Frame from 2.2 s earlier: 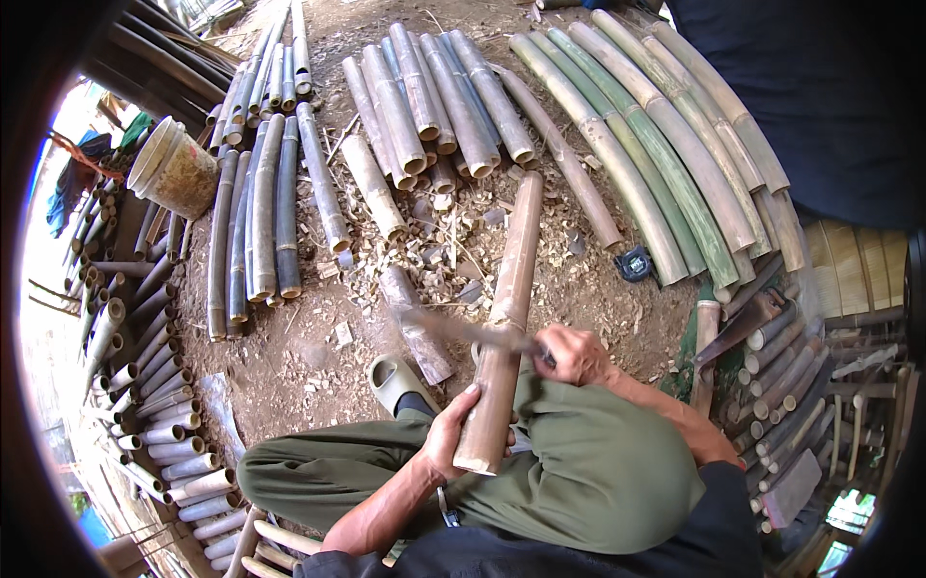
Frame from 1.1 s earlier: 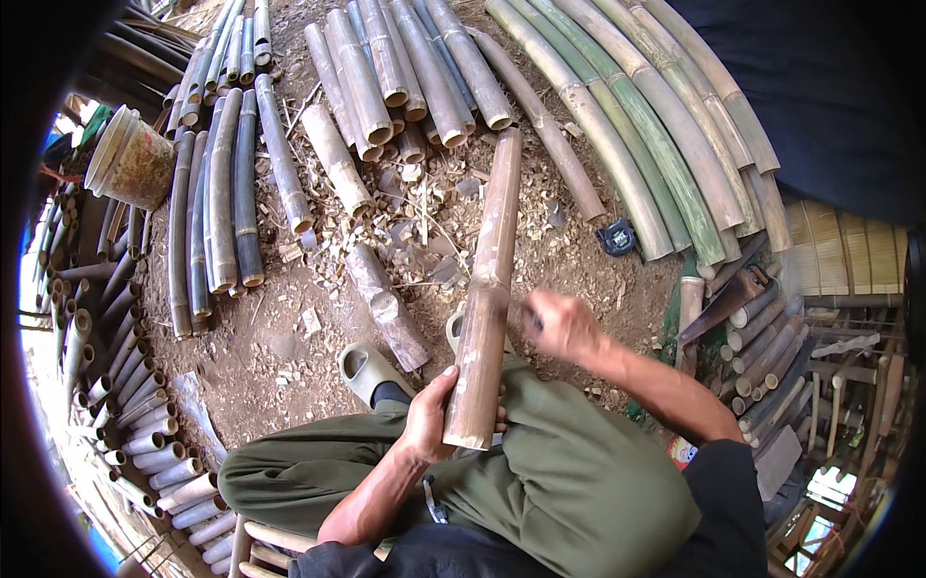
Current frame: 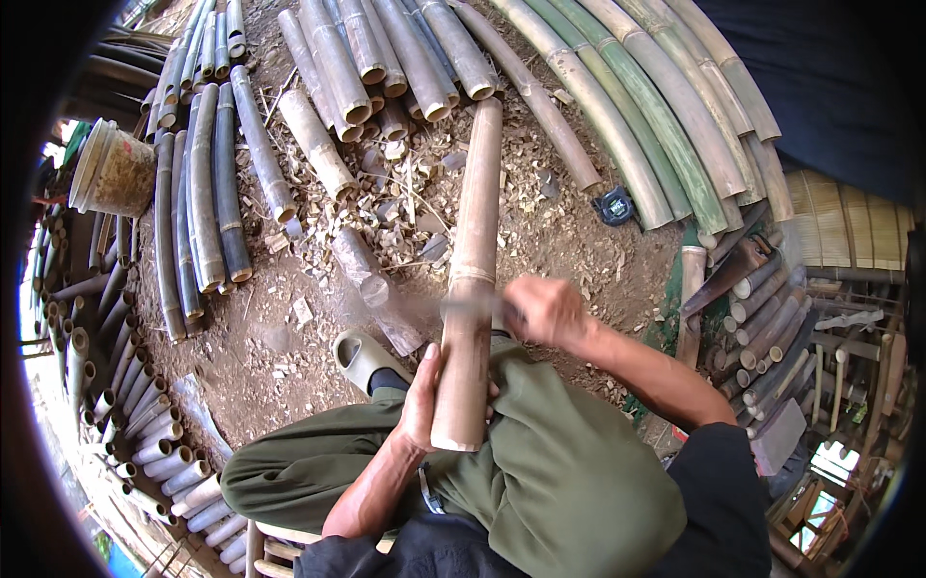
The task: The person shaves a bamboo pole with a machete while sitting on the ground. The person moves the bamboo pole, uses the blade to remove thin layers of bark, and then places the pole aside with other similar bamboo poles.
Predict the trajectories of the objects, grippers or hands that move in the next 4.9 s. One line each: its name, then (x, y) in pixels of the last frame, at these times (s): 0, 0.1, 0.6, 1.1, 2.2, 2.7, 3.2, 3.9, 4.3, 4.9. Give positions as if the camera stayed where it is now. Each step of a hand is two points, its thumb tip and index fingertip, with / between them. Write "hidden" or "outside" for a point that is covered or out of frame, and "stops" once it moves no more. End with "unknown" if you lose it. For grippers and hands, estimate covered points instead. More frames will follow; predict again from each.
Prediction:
machete: (449, 309) (509, 247) (499, 261) (497, 263) (407, 377) (406, 383) (423, 371) (400, 313) (378, 403) (383, 334)
brown bamboo pole: (473, 272) (471, 267) (467, 277) (463, 288) (440, 313) (437, 308) (442, 311) (427, 316) (407, 316) (414, 300)
left hand: (427, 343)/(483, 361) (424, 345)/(480, 362) (426, 352)/(480, 366) (420, 367)/(476, 378) (407, 389)/(468, 407) (396, 382)/(461, 385) (408, 381)/(468, 386) (391, 385)/(449, 397) (373, 386)/(430, 397) (385, 372)/(429, 377)
right hand: (508, 286)/(521, 285) (510, 280)/(523, 281) (505, 297)/(514, 295) (502, 302)/(514, 300) (472, 347)/(487, 336) (474, 335)/(486, 323) (479, 351)/(486, 338) (469, 348)/(477, 341) (449, 344)/(458, 339) (454, 328)/(461, 319)

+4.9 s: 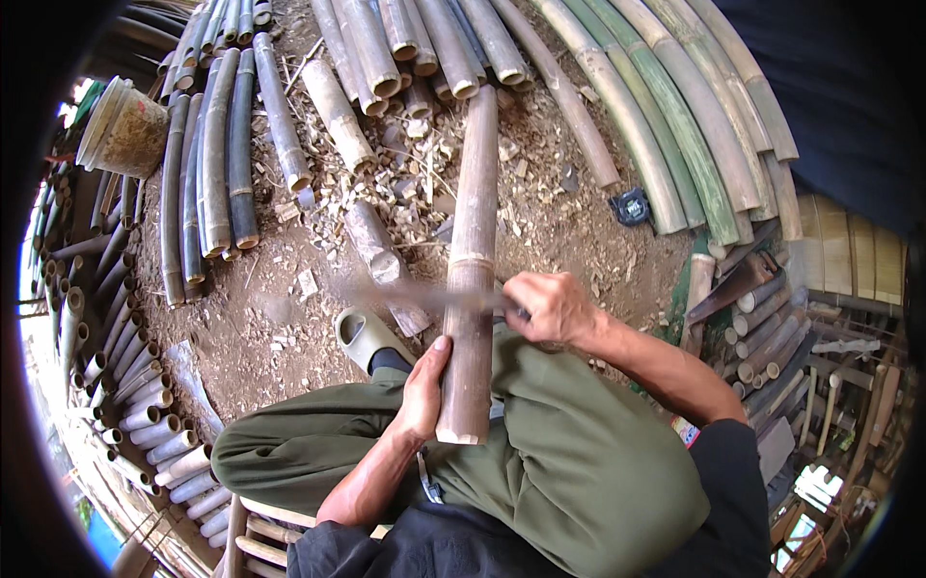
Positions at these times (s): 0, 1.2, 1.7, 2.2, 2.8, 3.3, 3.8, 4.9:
machete: (431, 296) (496, 289) (460, 208) (559, 233) (559, 233) (388, 201) (246, 232) (260, 232)
brown bamboo pole: (472, 262) (328, 315) (299, 118) outside (224, 149) stops
brown bamboo pole: (561, 85) (561, 85) (561, 85) (561, 85) outside (209, 272) (210, 271) (229, 267)
left hand: (433, 336)/(476, 347) (193, 423)/(189, 392) (173, 244)/(170, 221) outside outside (191, 292)/(194, 269) (222, 274)/(224, 261) (242, 269)/(239, 257)
right hand: (510, 296)/(518, 287) (508, 352)/(533, 323) (464, 274)/(494, 237) (553, 41)/(572, 27) (440, 103)/(458, 79) (380, 250)/(396, 233) (253, 241)/(259, 229) (261, 237)/(265, 228)

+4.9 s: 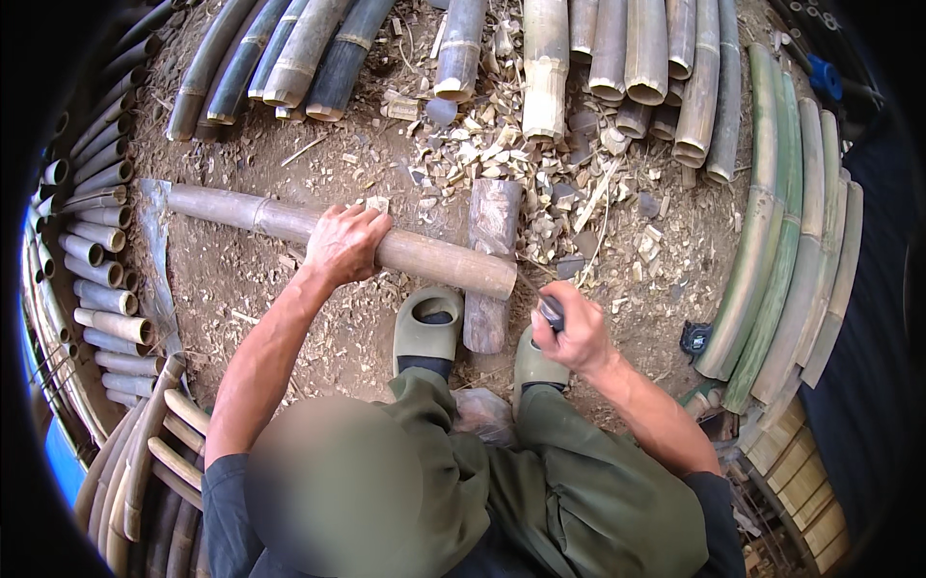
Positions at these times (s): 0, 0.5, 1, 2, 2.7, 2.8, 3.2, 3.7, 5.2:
machete: (527, 282) (494, 249) (503, 201) (503, 251) (488, 247) (473, 214) (495, 255) (461, 223) (488, 255)
brown bamboo pole: (342, 236) (343, 238) (354, 236) (340, 237) (338, 239) (338, 239) (337, 243) (320, 238) (329, 247)
left hand: (373, 259)/(380, 230) (377, 244)/(384, 222) (385, 233)/(392, 215) (370, 257)/(375, 231) (374, 249)/(382, 228) (372, 244)/(380, 226) (367, 275)/(378, 234) (350, 262)/(358, 235) (362, 274)/(371, 236)
right hand: (530, 302)/(543, 283) (530, 300)/(542, 283) (540, 291)/(553, 268) (531, 298)/(546, 283) (523, 305)/(537, 293) (515, 304)/(529, 284) (531, 305)/(544, 292) (505, 307)/(519, 287) (520, 309)/(535, 296)

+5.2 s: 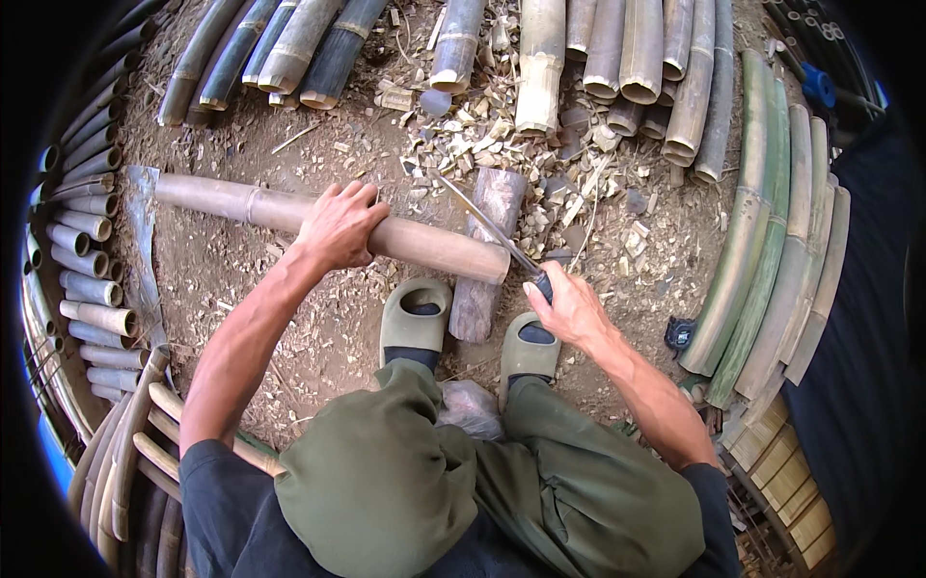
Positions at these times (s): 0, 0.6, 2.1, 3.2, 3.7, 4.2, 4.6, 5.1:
machete: (496, 234) (504, 203) (486, 194) (690, 323) (669, 267) (570, 206) (506, 177) (536, 229)
brown bamboo pole: (331, 223) (332, 208) (341, 232) hidden (390, 223) (367, 209) (334, 209) (347, 204)
left hand: (365, 251)/(376, 212) (368, 227)/(375, 203) (373, 252)/(380, 226) unknown
right hand: (528, 288)/(542, 276) (512, 262)/(530, 250) (526, 291)/(539, 267) (665, 390)/(660, 389) (680, 345)/(684, 323) (617, 314)/(628, 288) (564, 311)/(580, 282) (562, 289)/(576, 273)

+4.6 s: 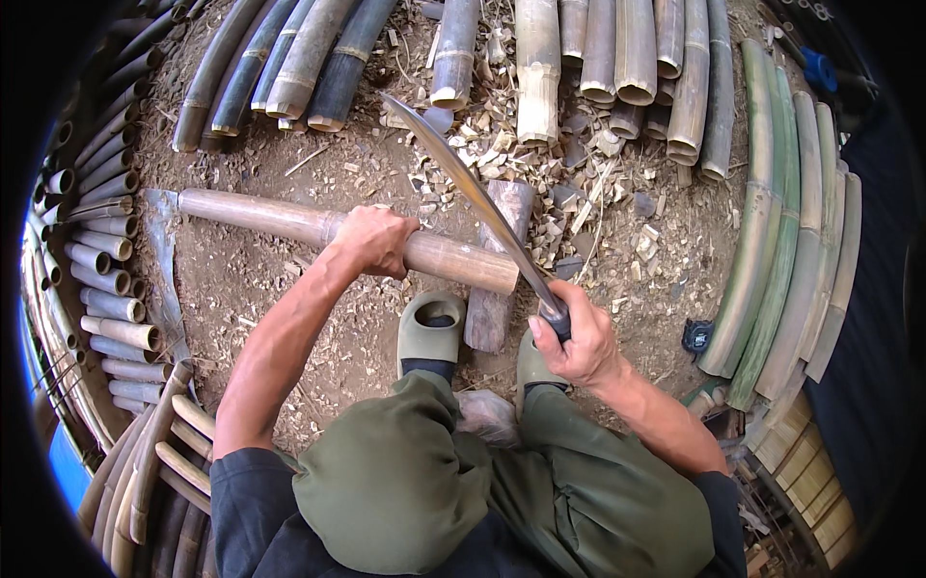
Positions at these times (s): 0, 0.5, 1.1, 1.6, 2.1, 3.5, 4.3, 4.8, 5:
machete: (480, 205) (521, 244) (509, 205) (507, 269) (540, 264) (547, 252) (525, 261) (507, 229) (521, 245)
brown bamboo pole: (347, 236) (358, 231) (364, 236) (337, 228) (374, 223) (385, 227) (380, 237) (378, 240) (366, 226)
left hand: (393, 268)/(398, 239) (401, 258)/(413, 230) (416, 255)/(427, 226) (380, 260)/(397, 233) (411, 255)/(421, 233) (429, 236)/(436, 222) (412, 265)/(421, 242) (411, 264)/(420, 244) (399, 249)/(409, 228)
right hand: (534, 314)/(549, 289) (546, 297)/(559, 282) (550, 302)/(564, 282) (541, 330)/(553, 313) (562, 317)/(574, 305) (554, 294)/(569, 276) (551, 313)/(563, 303) (540, 309)/(554, 290) (550, 290)/(562, 284)

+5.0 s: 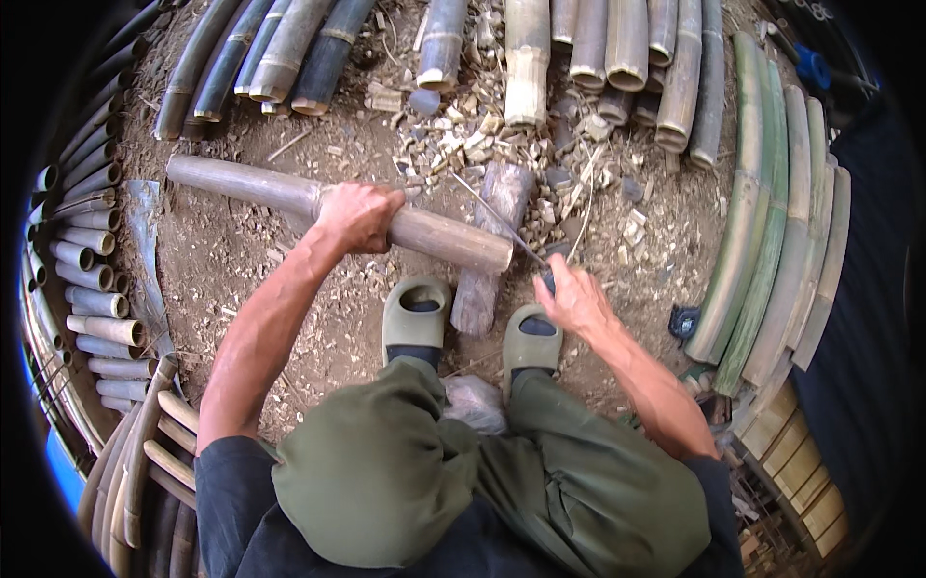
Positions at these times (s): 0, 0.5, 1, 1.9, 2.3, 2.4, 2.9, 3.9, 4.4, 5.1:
machete: (506, 228) (481, 192) (507, 198) (518, 187) (500, 194) (510, 245) (515, 241) (540, 219) (521, 245) (514, 244)
brown bamboo pole: (339, 208) (341, 214) (334, 204) (361, 223) (349, 226) (352, 222) (347, 222) (364, 219) (347, 208) (342, 211)
left hand: (373, 234)/(385, 210) (386, 232)/(390, 213) (384, 209)/(389, 189) (400, 248)/(412, 223) (397, 243)/(403, 216) (401, 237)/(408, 212) (396, 235)/(403, 208) (396, 244)/(408, 224) (381, 233)/(395, 218) (389, 227)/(401, 204)
right hand: (538, 279)/(552, 272) (516, 279)/(533, 263) (519, 273)/(536, 253) (546, 285)/(559, 264) (534, 286)/(549, 269) (533, 286)/(547, 271) (544, 293)/(560, 284) (549, 314)/(564, 298) (548, 303)/(561, 295) (547, 296)/(559, 286)

